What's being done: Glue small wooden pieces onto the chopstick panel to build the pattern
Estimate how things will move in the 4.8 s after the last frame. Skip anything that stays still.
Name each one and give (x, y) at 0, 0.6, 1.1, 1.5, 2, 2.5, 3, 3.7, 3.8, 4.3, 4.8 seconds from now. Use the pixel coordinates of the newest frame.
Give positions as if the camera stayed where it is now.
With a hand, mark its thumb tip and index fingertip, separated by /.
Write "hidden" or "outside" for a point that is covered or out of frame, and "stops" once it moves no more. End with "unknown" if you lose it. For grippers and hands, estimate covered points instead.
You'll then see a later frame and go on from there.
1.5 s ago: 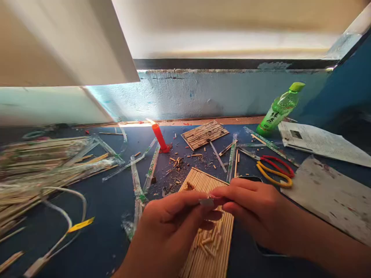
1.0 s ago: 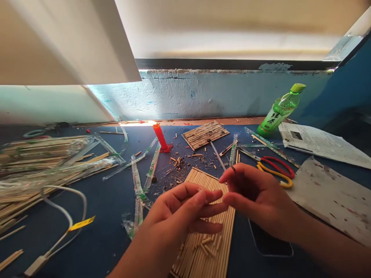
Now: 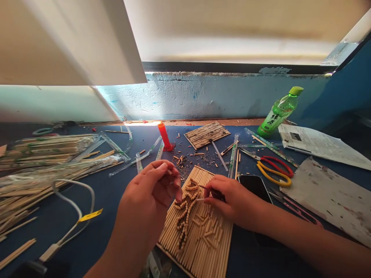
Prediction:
craft knife with dark handle: (212, 192) (232, 184) (223, 197) (238, 165) (243, 185) (237, 191) (241, 184) (246, 181) (247, 153) (249, 153) (228, 149)
small cut wooden piece: (201, 200) (215, 194) (212, 200) (223, 202) (222, 200) (223, 203) (224, 200) (222, 199) (217, 194) hidden hidden
left hand: (169, 167)/(174, 169) (219, 195)/(219, 211) (217, 200)/(218, 220) (224, 206)/(228, 225) (226, 201)/(228, 209) (223, 208)/(229, 218) (225, 205)/(228, 216) (223, 204)/(224, 218) (218, 198)/(220, 211) (202, 176)/(205, 185) (223, 203)/(228, 209)
right hand: (208, 201)/(209, 202) (221, 195)/(219, 192) (225, 199)/(217, 200) (229, 181)/(229, 187) (230, 202)/(223, 202) (230, 204)/(229, 211) (231, 204)/(229, 205) (234, 186)/(233, 187) (243, 167)/(242, 169) (252, 160)/(253, 159) (221, 207)/(215, 203)

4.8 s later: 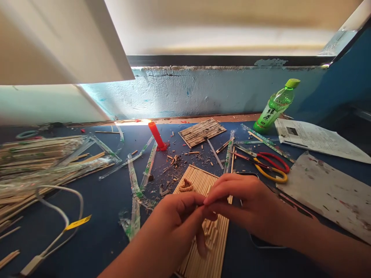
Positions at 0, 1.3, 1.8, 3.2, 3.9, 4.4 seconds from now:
translucent hot glue stick: (215, 154) (214, 151) (212, 145) (251, 95) (214, 128) (167, 115)
small cut wooden piece: hidden (179, 169) (178, 169) hidden (172, 161) (169, 171)
left hand: (216, 207)/(221, 212) (183, 173)/(179, 169) (183, 174)/(180, 170) (200, 153)/(199, 147) (173, 170)/(170, 162) (170, 175)/(171, 172)
right hand: (213, 211)/(207, 207) (213, 154)/(217, 151) (214, 150)/(212, 148) (254, 103)/(241, 108) (219, 133)/(214, 132) (179, 115)/(174, 115)

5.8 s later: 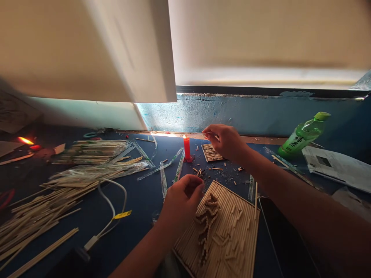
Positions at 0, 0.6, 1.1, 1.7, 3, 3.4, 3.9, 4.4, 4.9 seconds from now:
translucent hot glue stick: (201, 135) (200, 134) (200, 135) (200, 135) (200, 134) (200, 135) (201, 134) (221, 138) (232, 170)
right hand: (208, 135)/(203, 135) (208, 135)/(202, 134) (207, 135)/(202, 134) (208, 135)/(202, 135) (207, 136)/(202, 134) (208, 136)/(202, 135) (208, 136)/(202, 135) (230, 139)/(225, 145) (249, 177)/(244, 176)

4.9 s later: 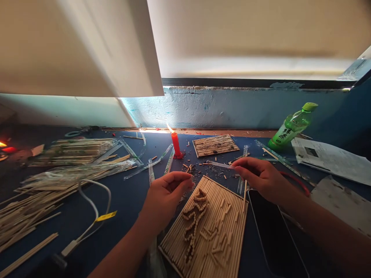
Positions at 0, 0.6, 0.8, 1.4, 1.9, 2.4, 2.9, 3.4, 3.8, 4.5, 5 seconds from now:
translucent hot glue stick: (220, 164) (213, 176) (211, 176) (212, 177) (234, 159) (231, 161) (223, 157) (231, 162) (222, 163) stops
small cut wooden piece: (193, 180) (195, 181) (195, 181) (196, 181) (196, 182) (197, 182) (198, 184) (198, 184) (199, 185) (199, 186) (206, 201)
left hand: (193, 182)/(191, 179) (196, 185)/(192, 181) (196, 185)/(192, 181) (198, 186)/(194, 182) (198, 186)/(194, 181) (199, 186)/(195, 182) (200, 186)/(197, 183) (200, 187)/(197, 184) (202, 187)/(196, 184) (203, 189)/(193, 188) (202, 204)/(204, 205)
right hand: (236, 171)/(232, 171) (229, 181)/(224, 179) (228, 182)/(223, 179) (229, 183)/(224, 179) (240, 162)/(240, 164) (233, 163)/(233, 165) (225, 160)/(226, 163) (230, 161)/(232, 164) (225, 163)/(227, 162) (208, 194)/(199, 188) (217, 197)/(212, 197)

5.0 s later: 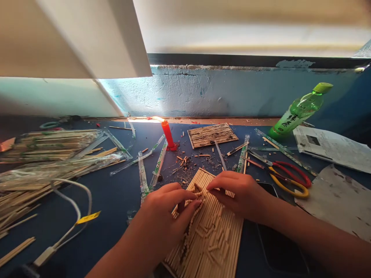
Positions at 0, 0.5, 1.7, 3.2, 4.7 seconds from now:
left hand: (197, 202)/(199, 203) (194, 203)/(199, 207) (196, 205)/(199, 210) (195, 204)/(201, 208) (196, 204)/(202, 208)
right hand: (214, 194)/(209, 193) (212, 196)/(206, 197) (210, 201)/(205, 203) stops

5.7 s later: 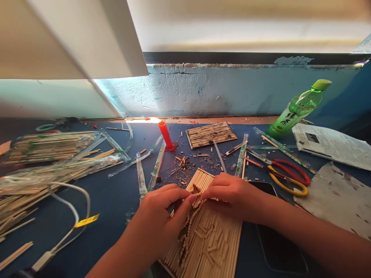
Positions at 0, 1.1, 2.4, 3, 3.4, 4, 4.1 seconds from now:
translucent hot glue stick: (220, 157) (220, 157) (225, 147) (228, 144) (223, 142) (223, 143) (229, 124)
small cut wooden piece: (197, 195) (200, 196) (190, 187) stops
left hand: (193, 197)/(194, 206) (200, 203)/(198, 202) (191, 190)/(190, 192) (193, 191)/(191, 193) (190, 188)/(190, 191) stops
right hand: (208, 205)/(203, 205) (215, 203)/(213, 206) (230, 153)/(229, 151) (230, 149)/(228, 148) (229, 149)/(225, 147) (230, 143)/(226, 145) (238, 135)/(233, 138)

